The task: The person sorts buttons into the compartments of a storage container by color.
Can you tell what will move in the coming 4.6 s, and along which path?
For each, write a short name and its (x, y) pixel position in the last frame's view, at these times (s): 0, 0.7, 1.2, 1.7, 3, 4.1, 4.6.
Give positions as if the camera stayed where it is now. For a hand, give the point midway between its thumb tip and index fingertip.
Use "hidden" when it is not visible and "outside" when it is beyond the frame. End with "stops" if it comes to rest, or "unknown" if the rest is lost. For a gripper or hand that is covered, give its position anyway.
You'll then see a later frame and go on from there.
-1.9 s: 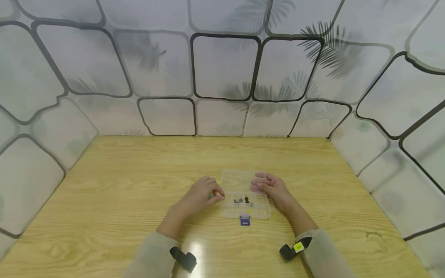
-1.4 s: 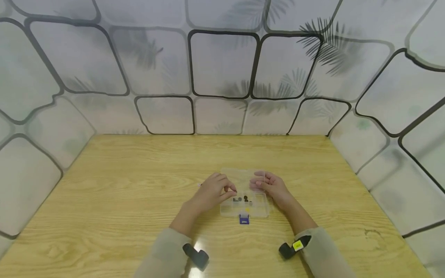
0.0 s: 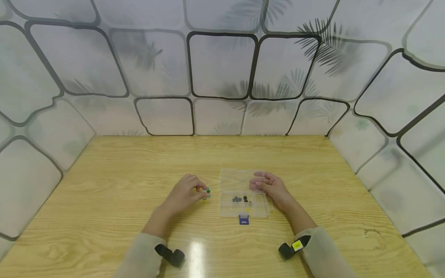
left hand: (207, 194) (205, 199) (205, 199) (204, 200) (208, 214) (213, 211) (215, 209)

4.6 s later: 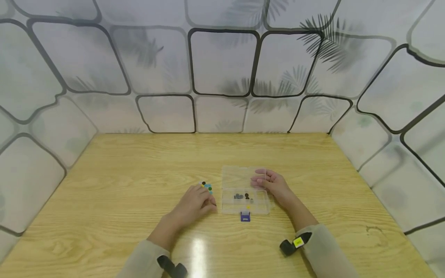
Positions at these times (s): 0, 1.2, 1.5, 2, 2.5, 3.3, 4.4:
left hand: (216, 206) (235, 197) (218, 193) (203, 191) (208, 197) (210, 201) (221, 201)

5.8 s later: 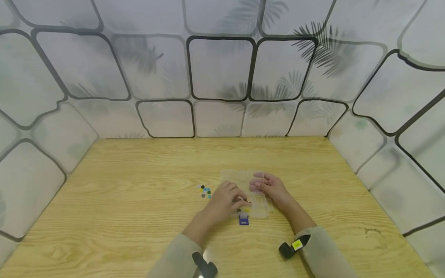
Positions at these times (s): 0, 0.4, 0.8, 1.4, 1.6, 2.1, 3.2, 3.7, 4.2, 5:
gray button: (203, 195) (203, 195) (203, 195) (203, 194) (203, 195) (204, 198) (218, 197) (234, 194) (237, 194) (236, 199)
left hand: (246, 201) (231, 197) (209, 194) (202, 195) (205, 195) (205, 198) (218, 197) (233, 194) (237, 193) (224, 190)

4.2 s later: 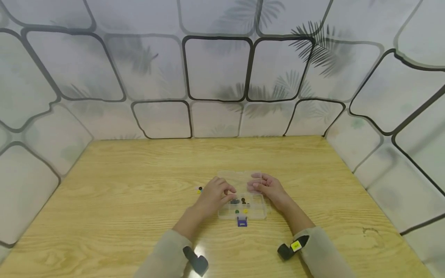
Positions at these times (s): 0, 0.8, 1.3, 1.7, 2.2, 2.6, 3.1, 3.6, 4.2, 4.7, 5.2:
light blue button: (207, 198) (207, 198) (207, 198) (207, 198) (207, 197) (210, 198) (214, 201) (219, 203) (223, 206) (222, 211) (222, 211)
left hand: (236, 195) (222, 192) (206, 192) (204, 194) (208, 197) (208, 199) (209, 201) (218, 202) (224, 205) (215, 198) (199, 189)

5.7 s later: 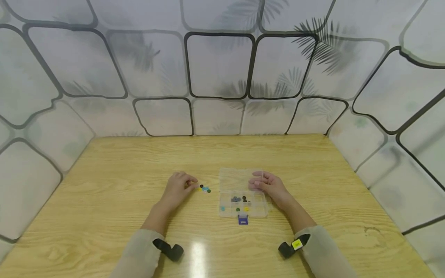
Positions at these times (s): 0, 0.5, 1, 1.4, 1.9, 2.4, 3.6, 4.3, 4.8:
left hand: (198, 184) (199, 187) (197, 191) (200, 198) (207, 202) (216, 196) (197, 183) (198, 190) (201, 194)

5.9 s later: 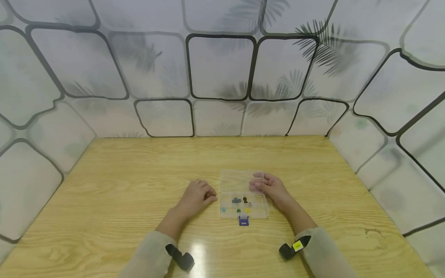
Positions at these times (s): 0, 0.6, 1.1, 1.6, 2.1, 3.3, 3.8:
white button: (216, 197) (217, 194) (225, 194) hidden hidden hidden hidden
left hand: (216, 197) (217, 194) (225, 194) (220, 191) (206, 186) (205, 193) (207, 199)

